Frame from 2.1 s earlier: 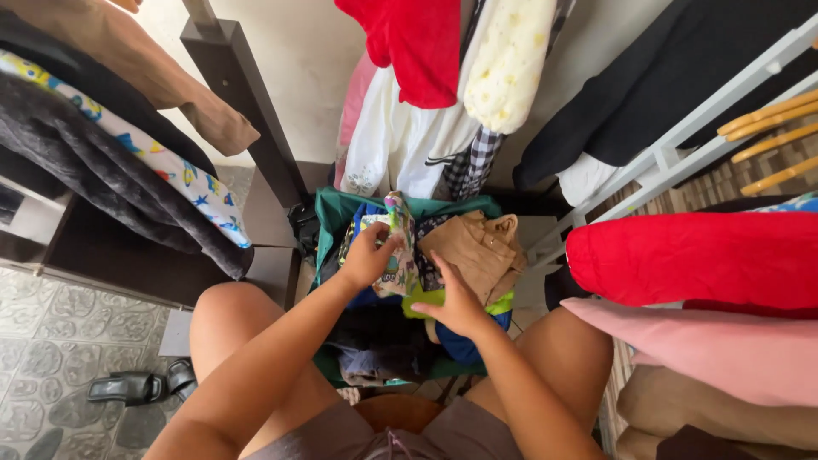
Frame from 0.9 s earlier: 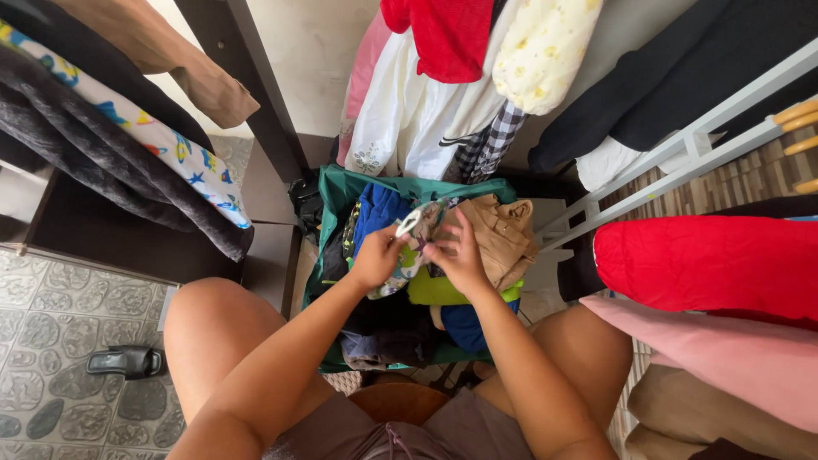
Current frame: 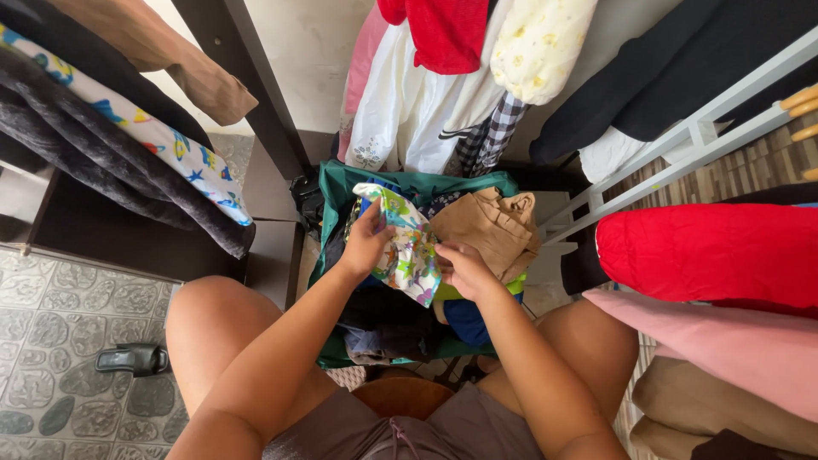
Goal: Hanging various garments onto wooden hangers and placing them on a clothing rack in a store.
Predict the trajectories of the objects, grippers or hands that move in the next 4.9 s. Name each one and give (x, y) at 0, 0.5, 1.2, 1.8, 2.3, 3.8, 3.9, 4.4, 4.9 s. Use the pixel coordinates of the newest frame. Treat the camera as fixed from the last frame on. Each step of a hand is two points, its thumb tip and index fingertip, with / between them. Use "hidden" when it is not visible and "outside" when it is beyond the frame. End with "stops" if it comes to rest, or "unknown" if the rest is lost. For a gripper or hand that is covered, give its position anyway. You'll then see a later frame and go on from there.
white shirt with colorful cartoon print and green collar: (404, 245) (419, 234) (416, 237) (417, 232) stops
left hand: (391, 227)/(380, 198) (374, 231)/(387, 211) (358, 210)/(369, 191) (427, 278)/(401, 242) (408, 224)/(399, 242) (409, 229)/(406, 248) (408, 230)/(404, 249) (407, 228)/(407, 245) (287, 190)/(302, 194)
right hand: (434, 244)/(440, 242) (468, 228)/(495, 201) (478, 221)/(481, 215) (456, 223)/(464, 212) (464, 220)/(463, 213) (427, 241)/(432, 245) (424, 243)/(431, 245) (437, 236)/(437, 242) (539, 221)/(534, 221)

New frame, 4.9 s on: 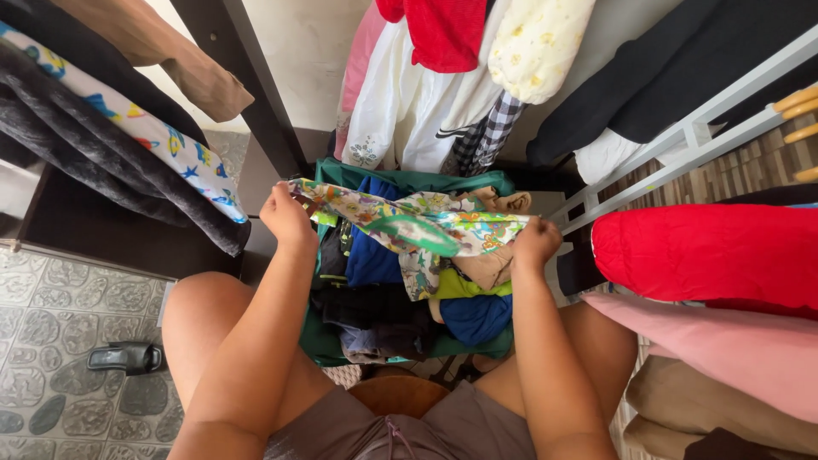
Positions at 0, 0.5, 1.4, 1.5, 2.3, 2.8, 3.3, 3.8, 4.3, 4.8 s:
white shirt with colorful cartoon print and green collar: (415, 230) (413, 238) (420, 238) (422, 232) (423, 239) (420, 229) (407, 251) (410, 251) (404, 247) (400, 242)
left hand: (282, 188)/(297, 192) (402, 223)/(402, 238) (408, 240)/(409, 231) (418, 254)/(411, 249) (373, 219)/(380, 211) (353, 206)/(363, 198) (342, 201)/(345, 194) (344, 207)/(325, 201) (361, 241)/(334, 246) (359, 248)/(337, 253)
right hand: (534, 220)/(530, 220) (418, 248)/(420, 206) (426, 249)/(432, 208) (429, 247)/(425, 242) (503, 213)/(500, 211) (502, 200)/(486, 216) (485, 209)/(483, 212) (492, 217)/(499, 217) (449, 266)/(474, 257) (466, 223)/(469, 221)

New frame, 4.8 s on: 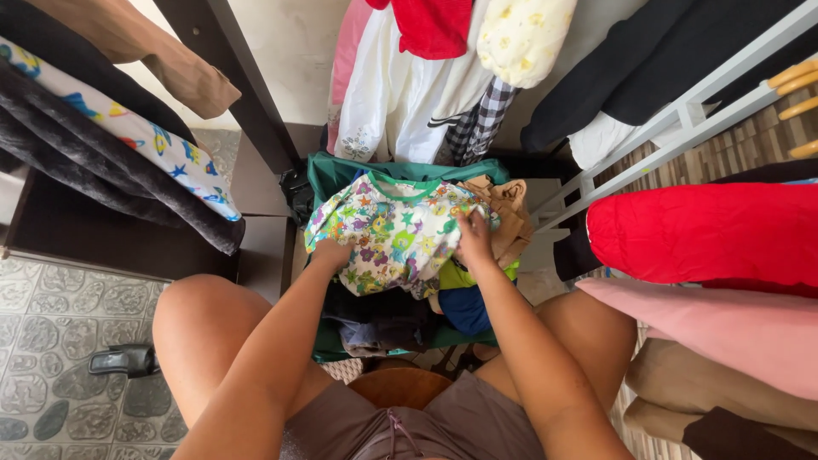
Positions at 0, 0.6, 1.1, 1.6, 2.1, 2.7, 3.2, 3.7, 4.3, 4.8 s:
white shirt with colorful cartoon print and green collar: (396, 235) (406, 219) (405, 220) (412, 226) (417, 221) (410, 217) (410, 225) (412, 218) (416, 232) (417, 234)
left hand: (356, 243)/(334, 249) (369, 234)/(367, 236) (378, 237)/(370, 241) (389, 229)/(375, 239) (350, 197)/(349, 209) (324, 194)/(328, 183) (331, 201)/(312, 187) (373, 241)/(355, 250) (350, 224)/(354, 226) (368, 227)/(353, 238)
right hand: (462, 213)/(465, 211) (445, 223)/(448, 229) (443, 217)/(443, 220) (463, 212)/(464, 215) (491, 193)/(476, 194) (496, 209)/(495, 205) (476, 210)/(503, 184) (466, 224)/(474, 229) (477, 216)/(478, 213) (486, 231)/(486, 242)

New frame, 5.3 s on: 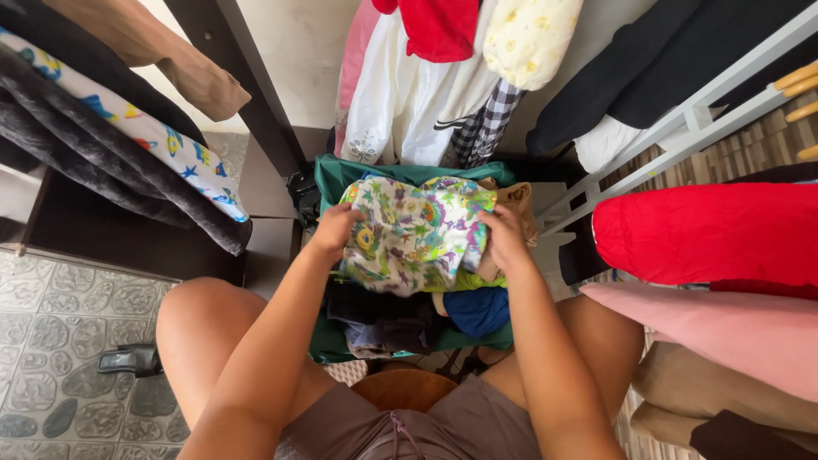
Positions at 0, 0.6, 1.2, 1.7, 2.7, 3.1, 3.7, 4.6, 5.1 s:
white shirt with colorful cartoon print and green collar: (415, 233) (422, 250) (424, 228) (417, 222) (409, 234) (417, 221) (423, 229) (425, 227) (421, 239)
left hand: (365, 216)/(368, 209) (350, 197)/(379, 207) (355, 186)/(388, 215) (336, 170)/(380, 172) (315, 184)/(313, 187) (339, 169)/(338, 191) (358, 235)/(345, 229) (363, 229)/(366, 235) (332, 237)/(338, 241)
right hand: (474, 212)/(475, 207) (493, 221)/(481, 222) (499, 203)/(476, 204) (490, 202)/(477, 199) (506, 209)/(495, 209) (508, 189)/(503, 208) (470, 258)/(475, 262) (470, 229)/(469, 236) (486, 254)/(481, 265)

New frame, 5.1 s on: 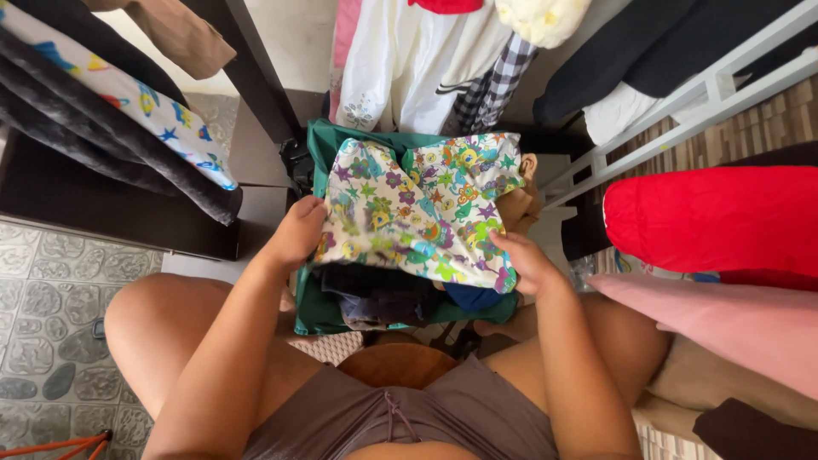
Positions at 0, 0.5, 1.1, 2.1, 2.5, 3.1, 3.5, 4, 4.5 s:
white shirt with colorful cartoon print and green collar: (419, 212) (411, 231) (409, 227) (405, 232) (411, 227) (409, 238) (408, 242) (408, 233) (407, 225)
left hand: (326, 208)/(332, 212) (352, 191)/(339, 185) (347, 185)/(339, 181) (355, 189)/(348, 186) (333, 173)/(330, 178) (365, 177)/(360, 147) (365, 184)/(359, 172) (341, 160)/(344, 159) (338, 153)/(329, 145)
right hand: (487, 229)/(481, 240) (474, 213)/(482, 211) (508, 190)/(507, 191) (470, 184)/(478, 161) (504, 179)/(509, 181) (460, 199)/(467, 172) (458, 199)/(470, 193) (495, 177)/(504, 171) (506, 167)/(508, 155)

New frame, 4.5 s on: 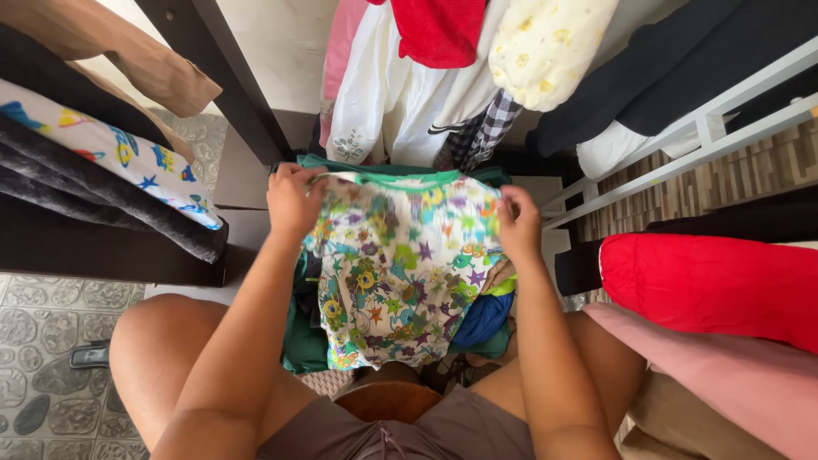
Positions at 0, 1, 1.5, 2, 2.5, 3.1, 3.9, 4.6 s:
white shirt with colorful cartoon print and green collar: (399, 262) (397, 264) (266, 268) (266, 268) (266, 268) (266, 268) (402, 275) (403, 270)
wooden hanger: hidden hidden hidden outside outside outside (423, 223) (420, 197)
left hand: (329, 185)/(319, 177) (370, 202)/(353, 187) outside outside outside (264, 39)/outside (392, 221)/(390, 216) (373, 193)/(353, 188)
right hand: (500, 202)/(502, 189) (459, 220)/(484, 195) (304, 34)/outside outside outside (427, 87)/(402, 103) (443, 246)/(450, 256) (456, 223)/(461, 225)

